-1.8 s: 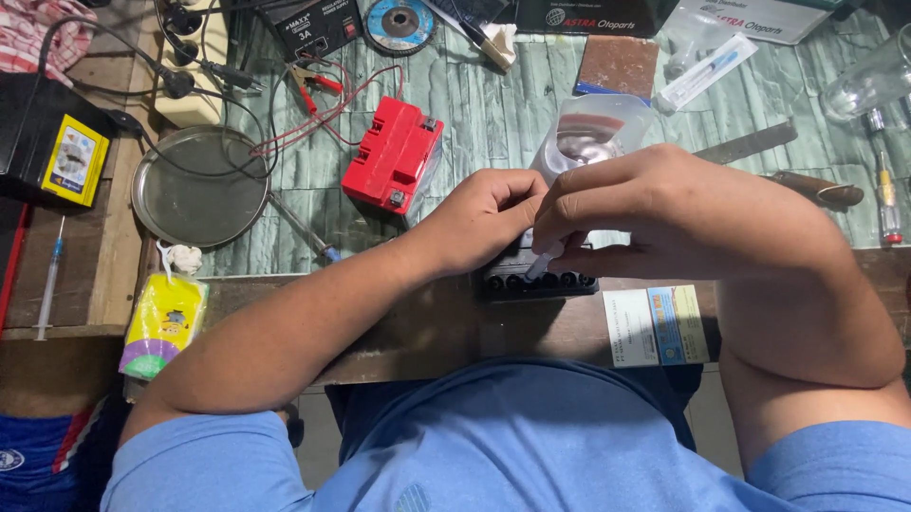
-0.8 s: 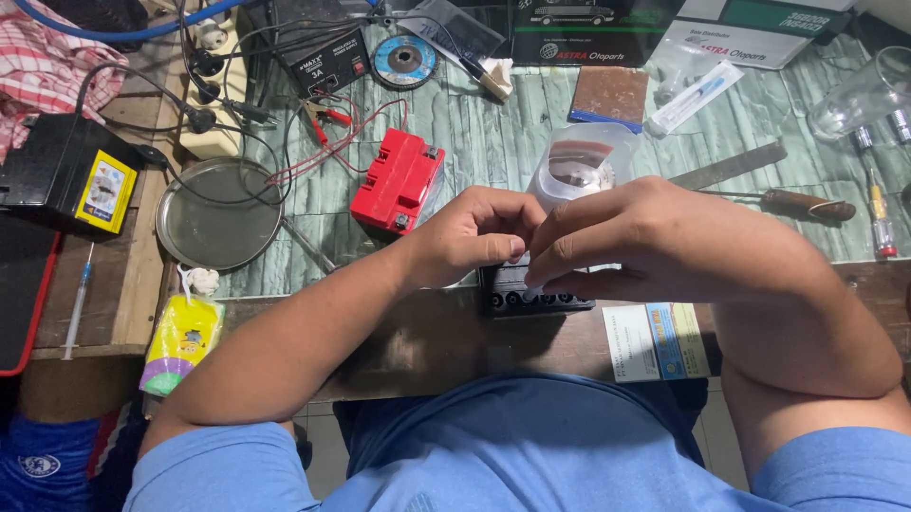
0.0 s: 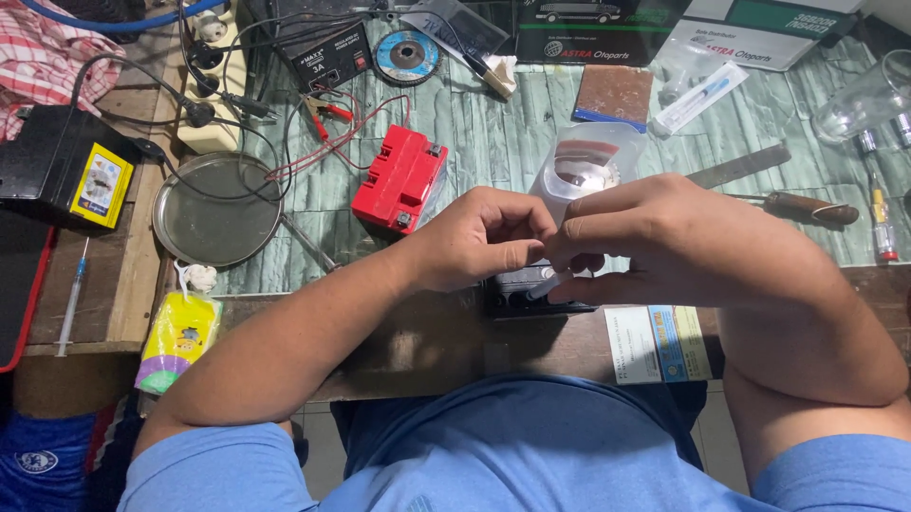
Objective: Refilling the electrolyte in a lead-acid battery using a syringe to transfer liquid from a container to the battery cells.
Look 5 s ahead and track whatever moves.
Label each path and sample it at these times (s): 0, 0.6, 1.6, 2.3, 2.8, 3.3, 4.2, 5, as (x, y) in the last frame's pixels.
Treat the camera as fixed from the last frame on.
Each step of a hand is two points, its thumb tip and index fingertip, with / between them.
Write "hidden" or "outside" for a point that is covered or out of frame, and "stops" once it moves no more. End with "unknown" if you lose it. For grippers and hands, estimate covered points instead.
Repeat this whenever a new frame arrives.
left hand: (544, 250)/(552, 253) (544, 297)/(544, 279) (545, 299)/(549, 287) (552, 299)/(556, 288) (551, 299)/(544, 281) (548, 298)/(545, 273) (551, 301)/(555, 277) (542, 306)/(546, 268)
right hand: (556, 294)/(569, 274) (549, 303)/(564, 283) (570, 298)/(545, 289) (568, 280)/(595, 279) (567, 282)/(563, 270) (577, 275)/(575, 261) (594, 279)/(583, 266) (572, 285)/(586, 293)

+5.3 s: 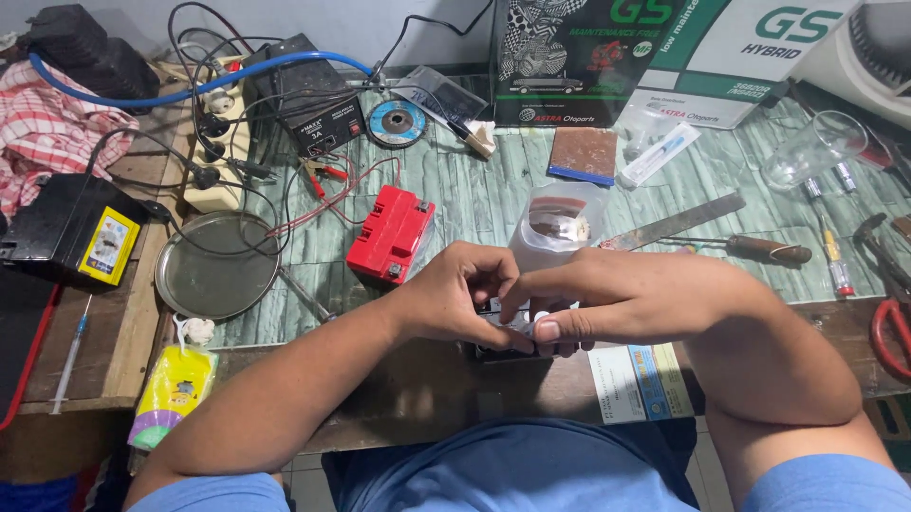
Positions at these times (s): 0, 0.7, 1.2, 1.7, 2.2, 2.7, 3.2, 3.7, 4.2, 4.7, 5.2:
clear syringe with blue needle hub: (535, 327) (708, 217) (662, 163) (646, 178) (668, 188) (584, 324) (559, 325) (529, 325) (531, 333) (532, 327) (529, 326)
left hand: (524, 348)/(496, 302) (439, 285)/(460, 242) (468, 313)/(496, 285) (473, 304)/(500, 284) (460, 244)/(474, 254) (501, 257)/(500, 274) (508, 264)/(498, 276) (510, 269)/(485, 282) (513, 274)/(480, 288) (520, 279)/(488, 295) (521, 280)/(492, 298)
right hand: (537, 331)/(511, 337) (817, 222)/(689, 215) (749, 126)/(676, 156) (698, 159)/(677, 158) (757, 190)/(712, 182) (631, 323)/(595, 328) (592, 338)/(553, 334) (553, 347)/(516, 325) (548, 353)/(526, 331) (537, 348)/(527, 319) (533, 347)/(525, 319)

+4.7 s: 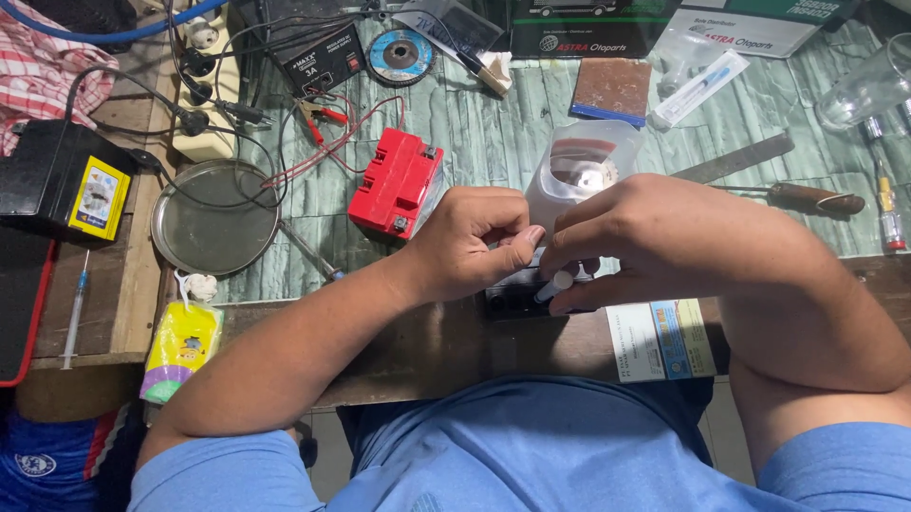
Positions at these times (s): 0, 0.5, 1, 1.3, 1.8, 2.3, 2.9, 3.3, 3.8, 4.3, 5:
left hand: (540, 235)/(504, 253) (542, 237)/(508, 256) (537, 286)/(553, 271) (544, 295)/(565, 279) (547, 298)/(564, 291) (552, 304)/(563, 293) (552, 302)/(566, 293) (550, 305)/(569, 293) (549, 305)/(568, 291) (547, 303)/(563, 287) (543, 297)/(551, 292)
right hand: (557, 310)/(547, 279) (552, 309)/(545, 279) (565, 304)/(555, 277) (567, 300)/(544, 275) (569, 297)/(578, 279) (573, 290)/(591, 277) (578, 291)/(579, 277) (577, 295)/(581, 276) (583, 290)/(569, 269) (582, 288)/(561, 263) (573, 319)/(522, 286)

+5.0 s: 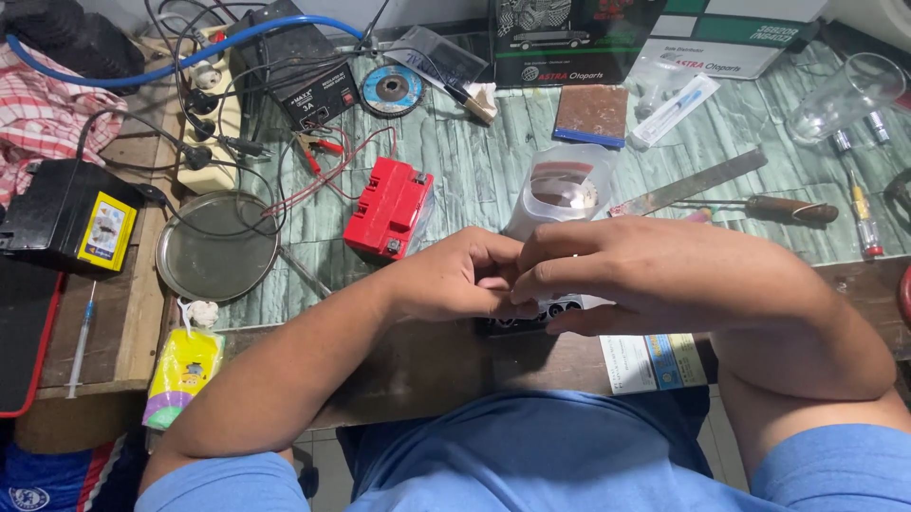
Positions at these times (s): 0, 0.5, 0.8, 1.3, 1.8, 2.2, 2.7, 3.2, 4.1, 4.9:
clear syringe with blue needle hub: (542, 306) (538, 308) (535, 311) (659, 118) (630, 102) (622, 88) (632, 102) (624, 123) (659, 158) (551, 287)
left hand: (530, 311)/(537, 306) (523, 316)/(519, 266) (503, 270)/(497, 246) (515, 235)/(475, 240) (522, 249)/(477, 250) (518, 253)/(509, 262) (517, 257)/(487, 259) (522, 255)/(481, 256) (517, 242)/(476, 245) (520, 245)/(479, 249)
right hand: (558, 330)/(508, 301) (542, 323)/(520, 318) (548, 317)/(524, 303) (684, 98)/(683, 28) (626, 79)/(628, 30) (623, 59)/(615, 18) (683, 47)/(625, 51) (663, 88)/(650, 43) (686, 140)/(670, 122) (555, 308)/(505, 301)

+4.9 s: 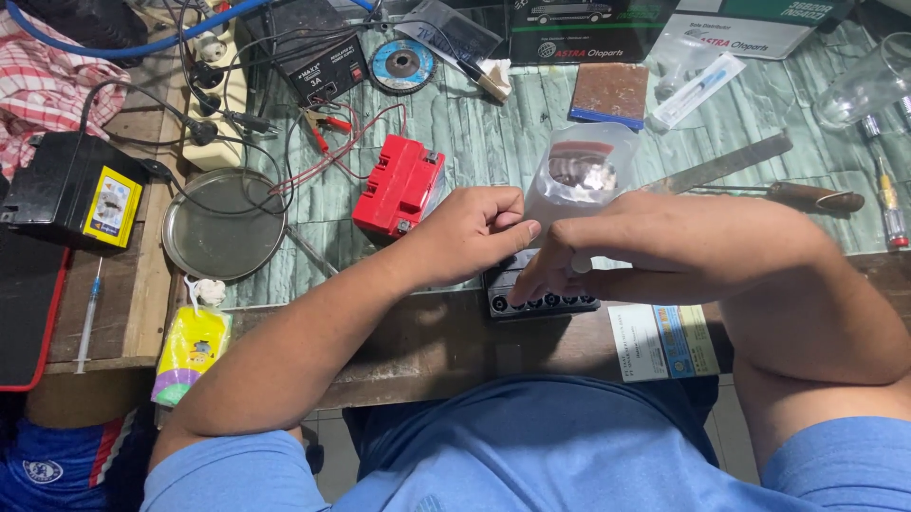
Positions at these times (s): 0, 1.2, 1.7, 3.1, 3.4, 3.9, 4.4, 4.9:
clear syringe with blue needle hub: (569, 270) hidden hidden (551, 289) stops
left hand: (533, 228)/(491, 231) (537, 233)/(493, 235) (540, 236)/(499, 239) (529, 305)/(546, 284) (540, 312)/(549, 284) (548, 320)/(533, 300) (546, 314)/(544, 303) (548, 316)/(534, 293)
right hand: (574, 292)/(521, 283) (552, 291)/(523, 310) (558, 307)/(519, 326) (564, 291)/(538, 290) (562, 300)/(557, 293) (570, 303)/(562, 292) (565, 305)/(535, 299) (563, 300)/(557, 287)

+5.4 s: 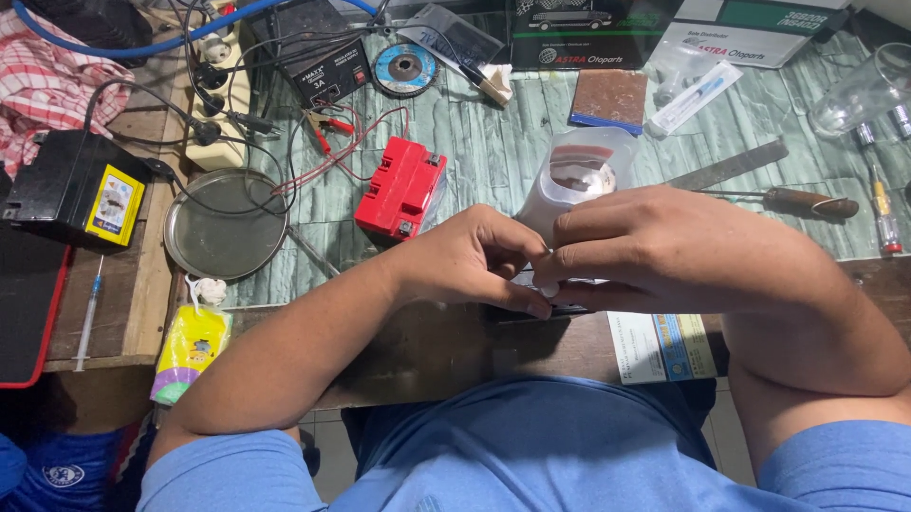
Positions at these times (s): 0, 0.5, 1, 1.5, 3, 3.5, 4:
clear syringe with blue needle hub: (547, 290) (548, 288) (546, 289) (547, 292) (567, 283) (570, 286) (564, 296)
left hand: (544, 316)/(541, 298) (537, 299)/(553, 296) (539, 300)/(548, 300) (538, 298)/(560, 299) (553, 288)/(576, 283) (556, 289)/(582, 281) (552, 300)/(570, 290)
right hand: (558, 297)/(545, 291) (561, 297)/(550, 287) (559, 292)/(557, 280) (564, 290)/(580, 277) (600, 288)/(559, 266) (606, 295)/(560, 270) (585, 304)/(551, 283)

